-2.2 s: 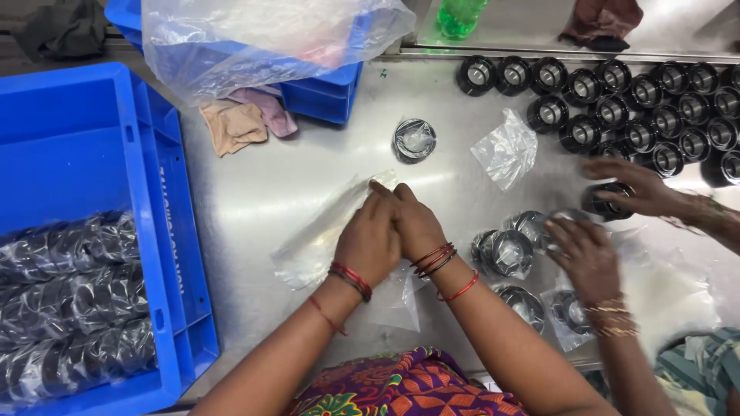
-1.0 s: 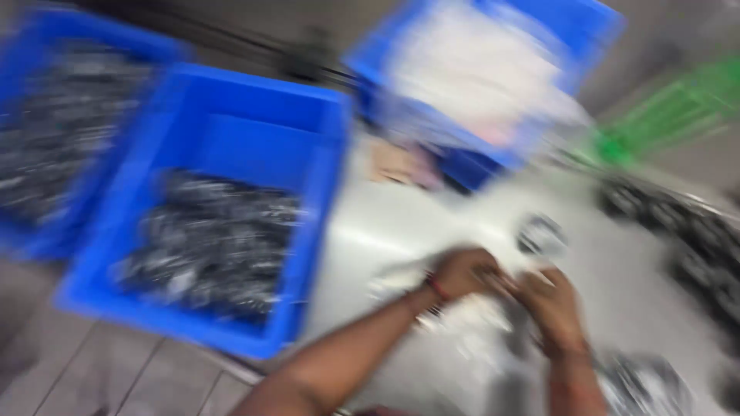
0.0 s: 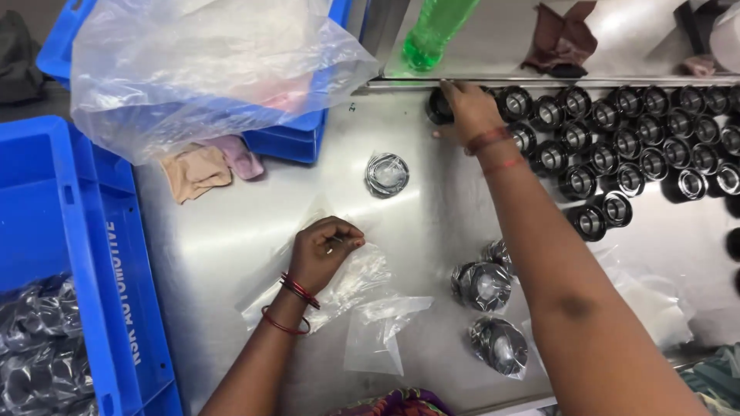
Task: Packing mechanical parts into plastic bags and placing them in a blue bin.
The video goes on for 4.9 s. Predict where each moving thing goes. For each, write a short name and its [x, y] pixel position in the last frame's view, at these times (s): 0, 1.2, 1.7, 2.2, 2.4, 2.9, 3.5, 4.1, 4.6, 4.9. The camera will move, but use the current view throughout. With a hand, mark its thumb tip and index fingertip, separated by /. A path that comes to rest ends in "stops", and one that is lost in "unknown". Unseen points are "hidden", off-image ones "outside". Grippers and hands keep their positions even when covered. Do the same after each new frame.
black metal ring: [445, 104] [365, 229] [361, 235] [365, 211] [379, 216] [383, 234] [395, 148] [401, 146] stops
black metal ring: [518, 139] [518, 139] [518, 139] [518, 139] [518, 139] [518, 139] [518, 139] [518, 139] [518, 139] [527, 125]
small clear plastic bag: [353, 263] [343, 256] [352, 257] [361, 233] [382, 223] [383, 235] [395, 148] [401, 146] stops
left hand: [360, 244]/[358, 239] [337, 225]/[339, 216] [341, 230]/[339, 230] [354, 211]/[353, 209] [373, 208]/[371, 204] [367, 252]/[368, 241] [335, 238]/[337, 226] [357, 226]/[358, 225] [352, 222]/[354, 219] [361, 229]/[364, 226]
right hand: [437, 132]/[444, 82] [389, 237]/[382, 218] [378, 242]/[378, 224] [361, 270]/[383, 203] [361, 250]/[385, 190] [395, 240]/[385, 233] [409, 176]/[400, 152] [398, 221]/[391, 221] [385, 233]/[386, 233] [481, 159]/[500, 138]

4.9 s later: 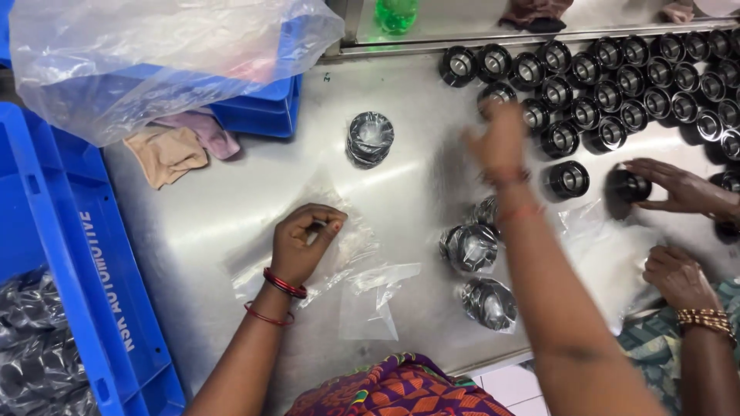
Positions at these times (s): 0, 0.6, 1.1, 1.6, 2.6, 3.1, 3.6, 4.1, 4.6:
black metal ring in clear wrap: [367, 154] [367, 154] [367, 154] [367, 154] [367, 154] [351, 149] [348, 111] [357, 116] [357, 116]
black metal ring: [370, 133] [370, 133] [370, 133] [370, 133] [370, 133] [353, 139] [349, 102] [358, 106] [358, 106]
black metal ring: [497, 99] [381, 222] [356, 222] [357, 212] [379, 203] [353, 130] [350, 94] [357, 92] [357, 92]
small clear plastic bag: [345, 240] [350, 238] [348, 239] [363, 213] [376, 209] [354, 130] [350, 94] [357, 92] [357, 92]
left hand: [337, 223]/[339, 219] [350, 225]/[352, 219] [350, 208]/[354, 209] [340, 188]/[345, 190] [356, 239]/[355, 226] [307, 229]/[309, 219] [314, 224]/[305, 222] [320, 226]/[313, 219] [322, 228]/[322, 224]
right hand: [458, 137]/[475, 114] [390, 233]/[379, 203] [365, 240]/[372, 210] [405, 216]/[403, 217] [377, 204]/[380, 194] [348, 170]/[363, 116] [343, 125]/[358, 60] [339, 233]/[329, 207] [359, 215]/[351, 209]

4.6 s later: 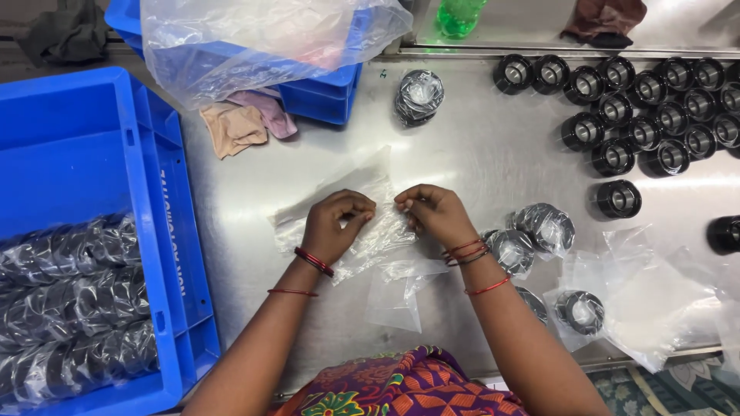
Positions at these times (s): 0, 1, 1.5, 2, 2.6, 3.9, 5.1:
black metal ring: [513, 74] [513, 74] [491, 89] [383, 210] [357, 193] [435, 190] [439, 138]
small clear plastic bag: [379, 229] [387, 228] [382, 219] [372, 234] [370, 212] [440, 190] [439, 138]
left hand: [370, 213]/[370, 209] [373, 217]/[370, 210] [380, 214]/[378, 209] [365, 217]/[360, 214] [364, 190]/[363, 187] [421, 170]/[416, 168] [366, 199]/[360, 194]
right hand: [405, 205]/[397, 200] [420, 206]/[421, 203] [489, 120]/[491, 77] [389, 210]/[394, 191] [377, 202]/[386, 166] [423, 221]/[430, 160] [418, 212]/[407, 200]

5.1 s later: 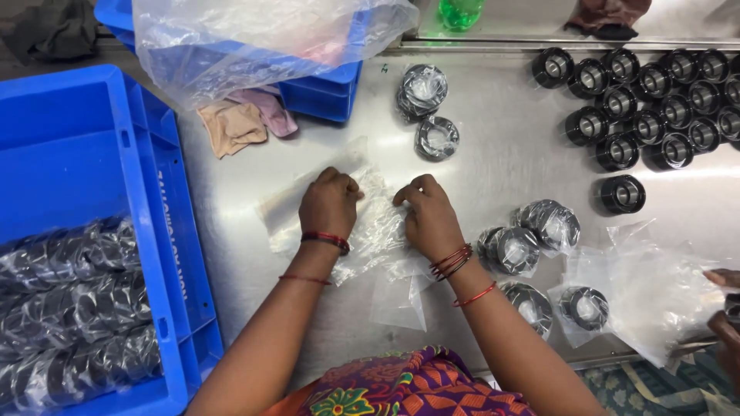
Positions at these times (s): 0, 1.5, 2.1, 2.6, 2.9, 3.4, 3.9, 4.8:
black metal ring: [553, 68] [553, 68] [540, 55] [423, 186] [373, 195] [377, 180] [413, 197] [409, 217]
small clear plastic bag: [376, 220] [379, 227] [384, 214] [389, 218] [376, 221] [390, 189] [416, 199] [410, 217]
left hand: [362, 197]/[356, 192] [375, 212]/[373, 203] [377, 204]/[373, 200] [386, 209]/[384, 205] [369, 202]/[366, 199] [360, 196]/[362, 193] [424, 178]/[417, 178] [392, 226]/[392, 220]
right hand: [415, 208]/[403, 197] [392, 206]/[391, 210] [527, 80]/[554, 36] [436, 215]/[421, 182] [399, 223]/[393, 197] [436, 191]/[433, 156] [399, 232]/[403, 169] [441, 197]/[411, 212]

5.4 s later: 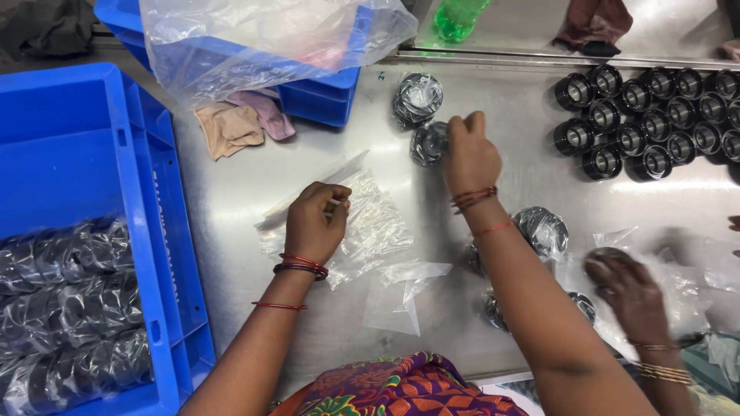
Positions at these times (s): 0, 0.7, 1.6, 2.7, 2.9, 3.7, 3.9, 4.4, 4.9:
black metal ring: [573, 136] [573, 136] [573, 136] [573, 136] [573, 136] [462, 183] [395, 224] [371, 215] [386, 204]
small clear plastic bag: hidden [379, 223] [387, 220] [384, 223] [390, 225] [393, 226] [382, 236] [378, 234] [390, 208]
left hand: [351, 204]/[353, 194] [374, 199]/[365, 195] [374, 202]/[376, 197] [370, 209]/[370, 207] [368, 211]/[367, 208] [385, 218]/[384, 215] [382, 216]/[382, 213] [377, 208]/[374, 206] [384, 159]/[384, 166]
right hand: [451, 146]/[452, 133] [458, 216]/[440, 198] [409, 207]/[414, 204] [396, 210]/[403, 209] [463, 186]/[473, 177] [469, 206]/[459, 172] [407, 225]/[399, 204] [379, 229]/[384, 212] [393, 221]/[410, 183]

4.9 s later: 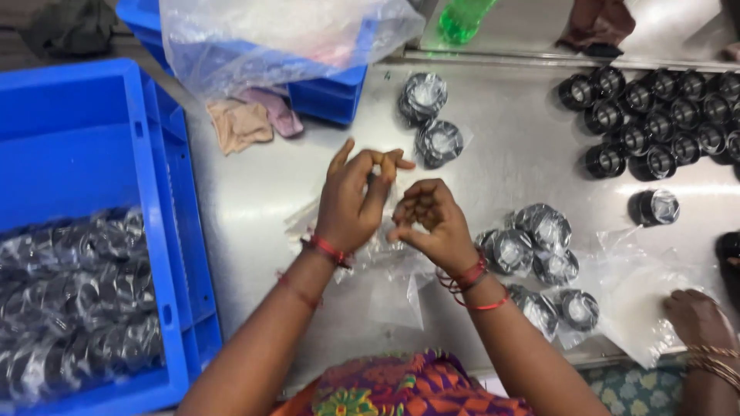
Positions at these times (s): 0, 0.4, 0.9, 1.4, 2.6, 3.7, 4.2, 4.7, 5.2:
black metal ring: [387, 208] [415, 182] [439, 178] [417, 198] [448, 139] stops
small clear plastic bag: [391, 211] [416, 172] [452, 168] [427, 202] [448, 139] stops
small clear plastic bag: hidden hidden hidden hidden [379, 225] [393, 240] [389, 239] [395, 224] [403, 223]
left hand: [386, 162]/[386, 169] [397, 146]/[395, 150] [437, 140]/[434, 145] [405, 217]/[405, 213] [346, 210]/[341, 185] [363, 211]/[364, 211] [367, 209]/[365, 201] [369, 216]/[368, 219] [378, 226]/[375, 204]
right hand: [394, 224]/[411, 187] [443, 177]/[452, 175] [498, 188]/[515, 187] [409, 201]/[411, 191] [408, 209]/[430, 211] [417, 193]/[415, 208] [419, 203]/[409, 201] [414, 199]/[427, 205] [430, 186]/[424, 206]

